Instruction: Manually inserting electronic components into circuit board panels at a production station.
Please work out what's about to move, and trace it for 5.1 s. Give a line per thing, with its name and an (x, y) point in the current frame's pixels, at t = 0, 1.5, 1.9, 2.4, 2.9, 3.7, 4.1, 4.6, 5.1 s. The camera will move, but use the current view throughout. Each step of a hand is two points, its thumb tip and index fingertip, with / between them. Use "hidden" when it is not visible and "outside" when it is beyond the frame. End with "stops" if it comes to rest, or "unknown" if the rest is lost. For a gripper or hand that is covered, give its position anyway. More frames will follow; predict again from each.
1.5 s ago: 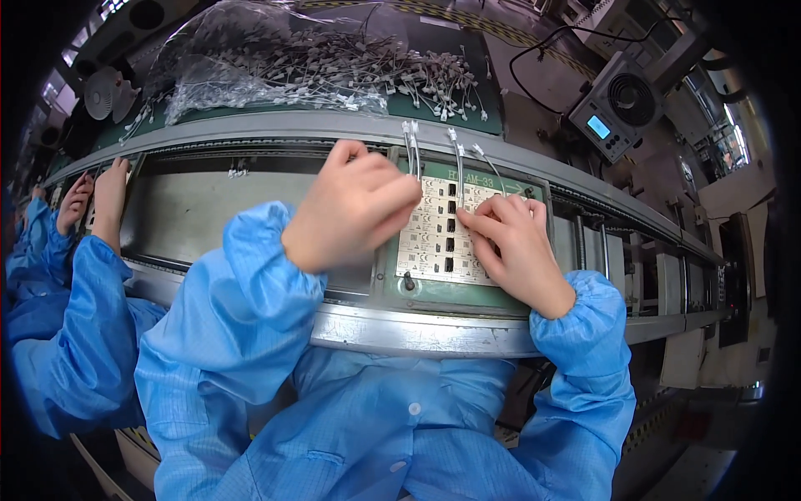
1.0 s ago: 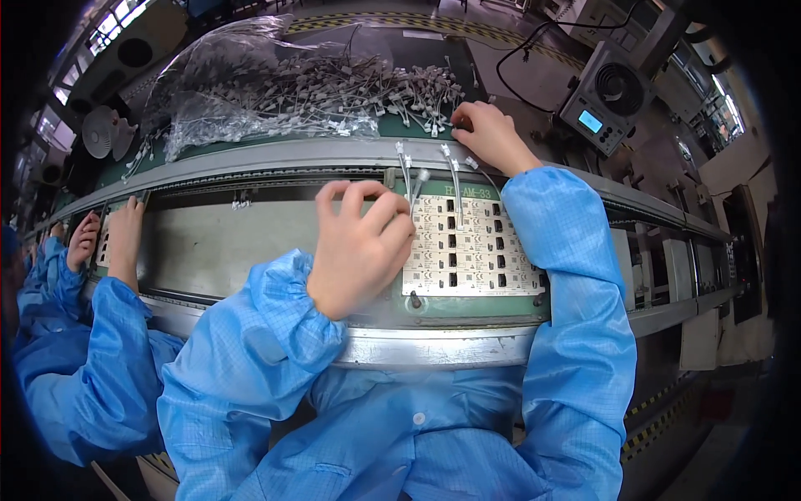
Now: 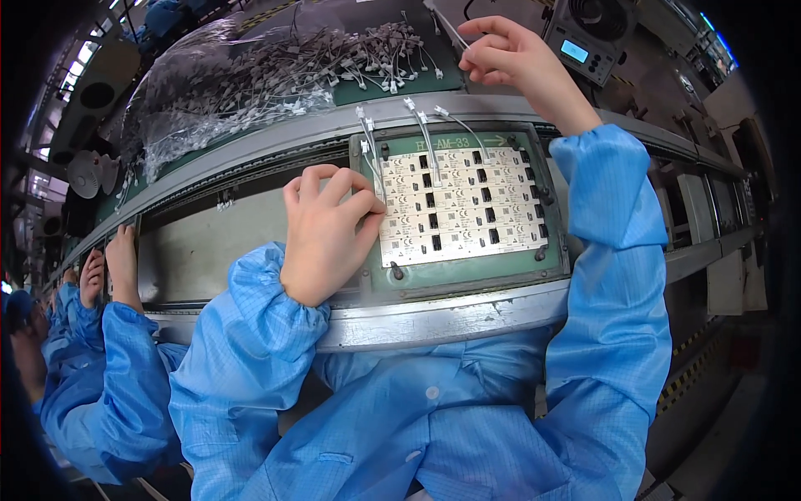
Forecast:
white connector cable: (448, 28) (533, 90) (506, 115) (475, 144) (478, 143) hidden hidden (489, 142) (489, 142)
white connector cable: hidden hidden hidden hidden (352, 164) (371, 195) (368, 190) (376, 189) (387, 199)
white connector cable: hidden hidden hidden hidden hidden hidden outside (459, 45) (470, 97)
left hand: (375, 217)/(373, 213) (369, 93)/(375, 76) (365, 79)/(368, 73) (302, 12)/(303, 9) (348, 203)/(354, 196) (377, 243)/(381, 236) (379, 235)/(381, 229) (386, 236)/(386, 231) (378, 136)/(382, 122)
right hand: (473, 49)/(462, 37) (560, 106)/(554, 88) (557, 152)/(558, 142) (497, 184)/(498, 179) (498, 182)/(499, 179) (387, 64)/(386, 58) outside (481, 27)/(491, 35) (514, 124)/(512, 113)

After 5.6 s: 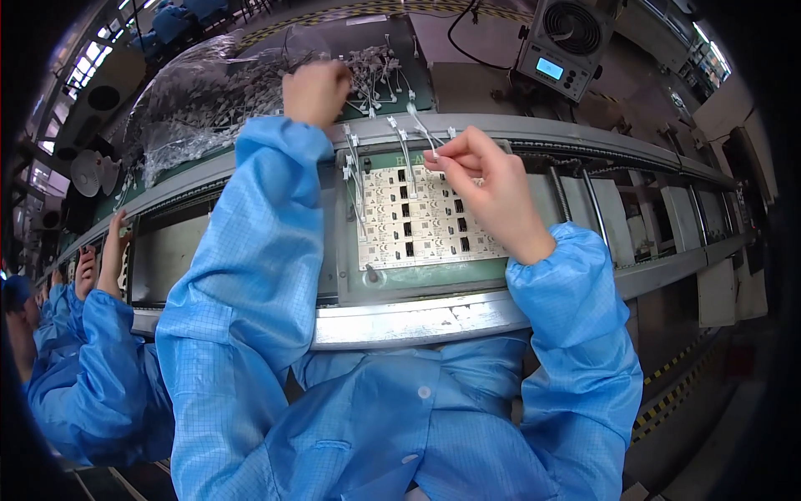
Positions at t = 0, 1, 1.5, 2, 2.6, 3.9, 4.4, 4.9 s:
white connector cable: (424, 132) (402, 181) (409, 183) stops
white connector cable: hidden (329, 186) (362, 213) (365, 223) (366, 214) (367, 221) stops
white connector cable: hidden hidden hidden hidden (385, 86) (480, 127) (479, 152) (463, 172)
left hand: (340, 76)/(340, 72) (317, 222)/(316, 215) (356, 265)/(351, 259) (354, 268)/(355, 263) (355, 259)/(356, 254) (341, 232)/(362, 222) (329, 112)/(334, 108) (328, 87)/(328, 83)
right hand: (441, 159)/(441, 160) (418, 219)/(419, 215) (427, 226)/(425, 217) (391, 104)/(396, 101) (393, 62)/(401, 65) (523, 147)/(514, 137) (497, 185)/(496, 177) (475, 208)/(477, 207)

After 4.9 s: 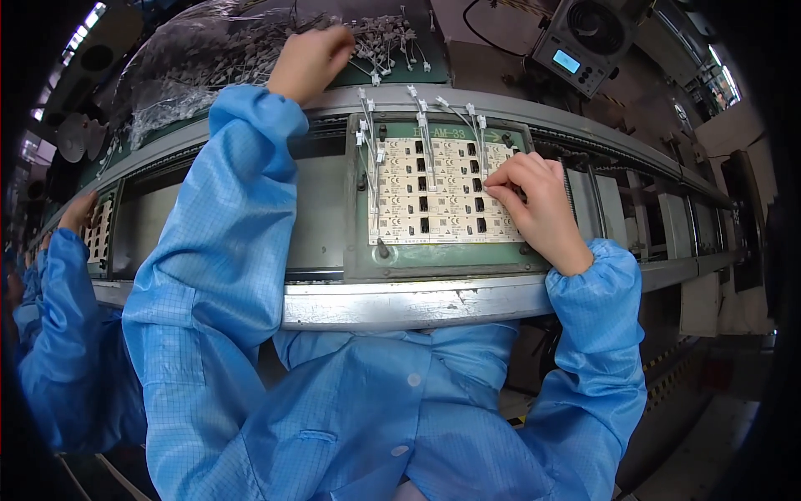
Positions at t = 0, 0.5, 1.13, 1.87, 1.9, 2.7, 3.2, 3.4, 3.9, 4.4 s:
white connector cable: (483, 150) (479, 146) (491, 148) (504, 151) stops
white connector cable: hidden hidden hidden (482, 20) (488, 23) (548, 74) (539, 82) (540, 84) (515, 74) hidden
left hand: (345, 48)/(344, 44) (365, 6)/outside (448, 229)/(450, 221) (443, 188)/(450, 179) (444, 194)/(451, 186) (434, 202)/(439, 198) (437, 223)/(446, 203) (443, 204)/(448, 196) (429, 223)/(425, 214) (440, 169)/(431, 156)
right hand: (494, 189)/(496, 188) (505, 201)/(497, 190) (411, 71)/(420, 67) (504, 24)/(504, 15) (513, 28)/(512, 20) (556, 74)/(553, 69) (553, 84)/(542, 71) (552, 84)/(541, 73) (535, 79)/(528, 70) (589, 131)/(579, 124)

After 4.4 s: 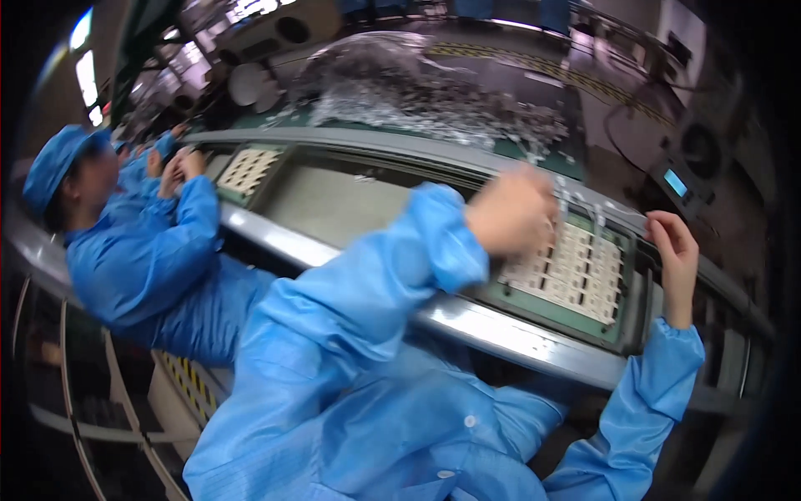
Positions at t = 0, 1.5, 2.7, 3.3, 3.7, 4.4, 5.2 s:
white connector cable: hidden (617, 229) (584, 245) stops
white connector cable: hidden hidden (528, 150) (539, 198) (544, 228) (556, 236) (557, 235)
white connector cable: hidden hidden hidden hidden hidden (576, 145) (597, 170)
left hand: (544, 228)/(540, 218) (472, 90)/(471, 84) (497, 145)/(499, 141) (532, 249)/(539, 242) (544, 280)/(548, 274) (545, 267)/(548, 263) (546, 266)/(546, 262)
right hand: (654, 223)/(648, 218) (633, 256)/(632, 247) (583, 280)/(584, 278) (583, 188)/(585, 185) (548, 149)/(550, 147) (586, 143)/(583, 143) (610, 175)/(604, 167)

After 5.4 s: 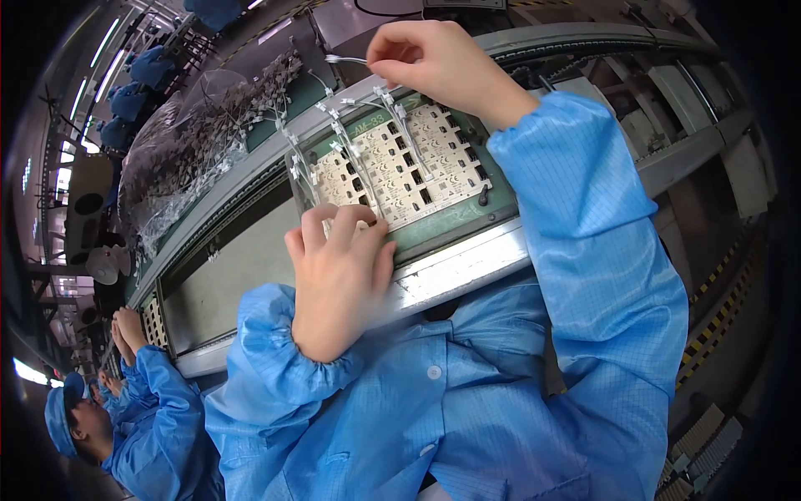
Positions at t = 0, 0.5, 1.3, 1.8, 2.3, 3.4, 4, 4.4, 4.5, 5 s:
white connector cable: (368, 182) (365, 201) (365, 201) (365, 201) hidden hidden hidden hidden hidden hidden
white connector cable: (352, 59) (389, 92) (443, 149) stops
left hand: (378, 244)/(375, 230) (328, 228)/(325, 208) (290, 233)/(286, 213) (300, 236)/(297, 218) (342, 183)/(327, 167) (411, 122)/(395, 113) (432, 102)/(418, 90) (410, 106)/(412, 101) stops
right hand: (371, 70)/(366, 62) (438, 160)/(430, 154) (449, 210)/(446, 206) (446, 210)/(438, 207) (424, 108)/(391, 106) (425, 85)/(423, 76) (454, 76)/(433, 66) (442, 79)/(441, 74) (443, 84)/(441, 80) (453, 67)/(441, 67)

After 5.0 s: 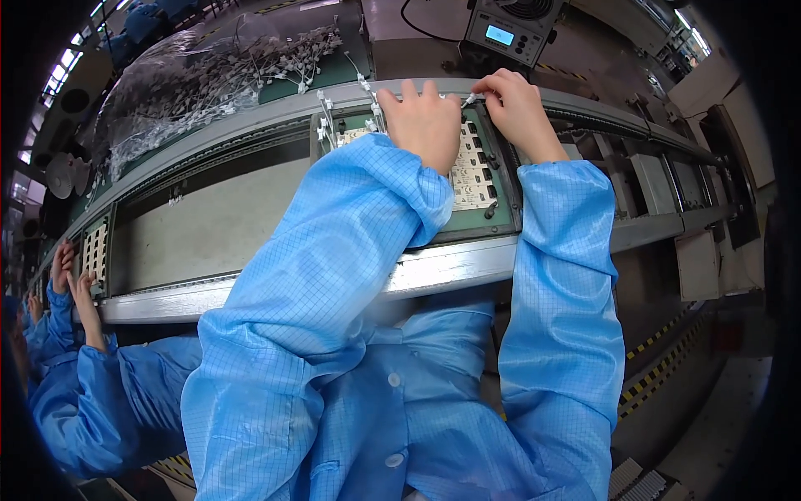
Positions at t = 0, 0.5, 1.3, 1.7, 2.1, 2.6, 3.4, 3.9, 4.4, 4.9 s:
left hand: (442, 115)/(442, 112) (446, 115)/(445, 112) (392, 95)/(372, 87) (395, 102)/(394, 95) (384, 94)/(372, 81) (411, 100)/(424, 99) (413, 103)/(424, 96) (327, 103)/(306, 100) (350, 112)/(356, 101) (349, 113)/(366, 110)
right hand: (491, 93)/(480, 90) (496, 102)/(480, 107) (474, 95)/(462, 91) (469, 100)/(454, 94) (466, 96)/(449, 95) (480, 101)/(467, 107) (474, 95)/(466, 96) (443, 89)/(437, 89) (437, 83)/(428, 82) (410, 99)/(394, 97)

